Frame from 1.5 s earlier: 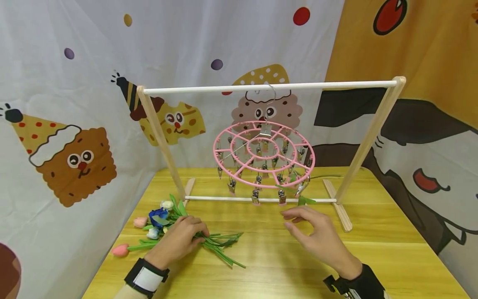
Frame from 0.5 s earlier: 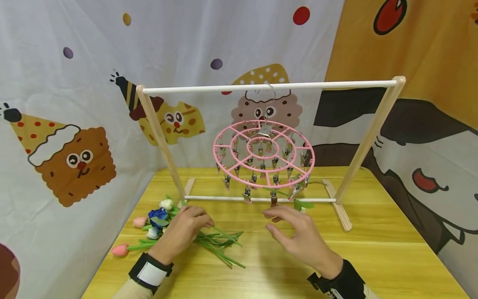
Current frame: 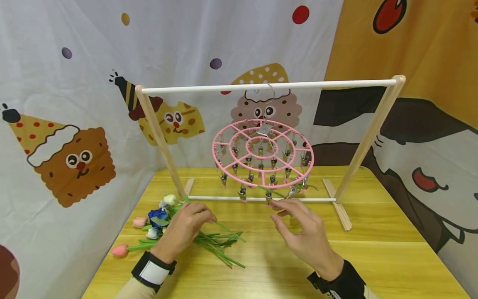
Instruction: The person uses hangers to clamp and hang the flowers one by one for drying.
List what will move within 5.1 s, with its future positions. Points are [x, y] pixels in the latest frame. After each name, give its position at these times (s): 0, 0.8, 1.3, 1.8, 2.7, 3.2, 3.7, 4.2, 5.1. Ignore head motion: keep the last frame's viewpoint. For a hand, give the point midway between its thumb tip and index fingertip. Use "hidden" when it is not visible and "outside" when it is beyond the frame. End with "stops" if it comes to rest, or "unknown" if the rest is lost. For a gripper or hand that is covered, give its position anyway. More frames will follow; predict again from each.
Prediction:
white tulip: [194, 211] [210, 211] [217, 207] [221, 207] [236, 208] [245, 207] [249, 206] stops
left hand: [215, 222] [225, 215] [229, 211] [233, 208] [237, 204] [243, 204] [248, 203] stops
right hand: [275, 212] [277, 207] [277, 206] [277, 203] [276, 200] [275, 199] [276, 198] [276, 199] [274, 201]

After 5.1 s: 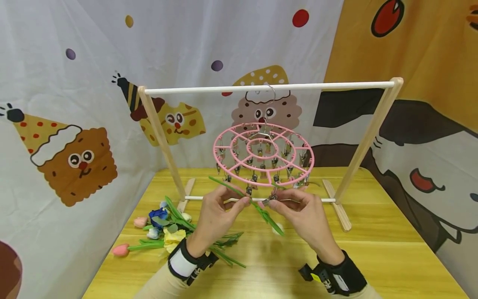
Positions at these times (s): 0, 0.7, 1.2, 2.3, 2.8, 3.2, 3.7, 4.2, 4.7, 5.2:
white tulip: [252, 203] [255, 201] [259, 202] [262, 201] [266, 203] [272, 203] [279, 199] [285, 198] [295, 192] [307, 177]
left hand: [250, 199] [253, 199] [257, 201] [257, 200] [254, 202] [252, 209] [241, 224] [231, 237] [225, 242] [225, 249]
right hand: [275, 201] [280, 198] [277, 199] [278, 197] [279, 197] [285, 197] [292, 195] [298, 191] [305, 184] [312, 176]

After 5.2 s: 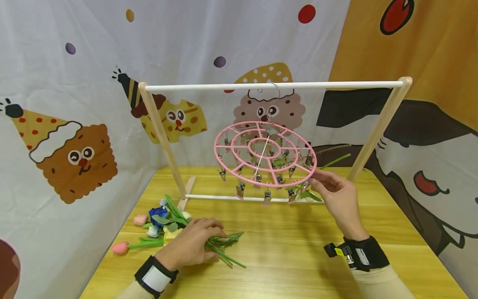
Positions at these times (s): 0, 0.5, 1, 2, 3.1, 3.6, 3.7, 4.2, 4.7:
white tulip: [310, 178] [310, 173] [295, 173] hidden hidden hidden hidden hidden hidden
light blue tulip: [180, 215] [180, 215] [180, 215] [180, 215] [180, 215] [183, 217] [185, 216] [195, 211] [211, 205]
left hand: [225, 249] [227, 248] [228, 241] [227, 235] [205, 228] [193, 230] [193, 229] [201, 213] [217, 207]
right hand: [314, 176] [318, 179] [316, 192] [300, 213] [293, 222] [293, 224] [293, 224] [293, 225] [291, 219]

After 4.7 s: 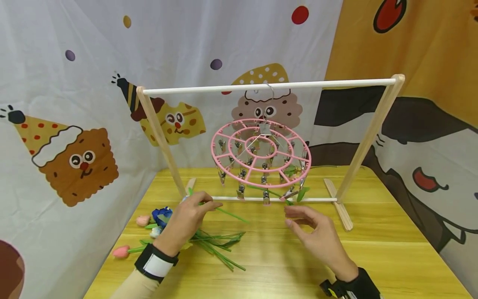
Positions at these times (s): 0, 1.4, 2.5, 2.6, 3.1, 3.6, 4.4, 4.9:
light blue tulip: [209, 205] [229, 204] [244, 206] [247, 207] [250, 207] [252, 204] [258, 203] [260, 204]
left hand: [216, 207] [236, 201] [250, 204] [251, 205] [253, 205] [254, 203] [259, 202] [260, 203]
right hand: [289, 217] [270, 208] [273, 199] [273, 199] [277, 197] stops

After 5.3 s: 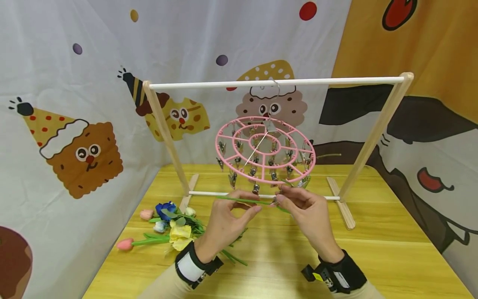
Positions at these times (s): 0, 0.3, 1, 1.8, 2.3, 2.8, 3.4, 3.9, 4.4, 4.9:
light blue tulip: [265, 203] [270, 203] [285, 196] [309, 190] [314, 171] [305, 171] [306, 186] stops
left hand: [263, 204] [259, 207] [248, 218] [226, 223] [215, 230] [209, 239] [214, 243] [219, 241] [223, 233] [217, 230]
right hand: [282, 195] [287, 194] [301, 190] [314, 181] [318, 174] [321, 173] [318, 196] [298, 219] [287, 228] [276, 230]

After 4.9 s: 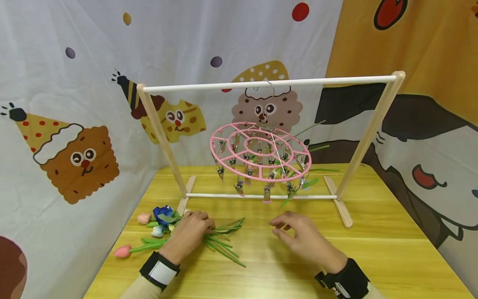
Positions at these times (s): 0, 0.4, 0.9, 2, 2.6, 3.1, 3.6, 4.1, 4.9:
dark blue rose with leaves: [168, 218] [170, 207] [173, 209] [186, 212] [210, 218] [231, 225] [241, 223] [255, 217] [267, 215]
left hand: [215, 232] [214, 223] [217, 214] [224, 208] [225, 200] [230, 198] [240, 201] [246, 203] [255, 201]
right hand: [273, 230] [265, 230] [260, 219] [283, 201] [279, 195] [276, 196] [276, 198] [275, 198] [272, 198]

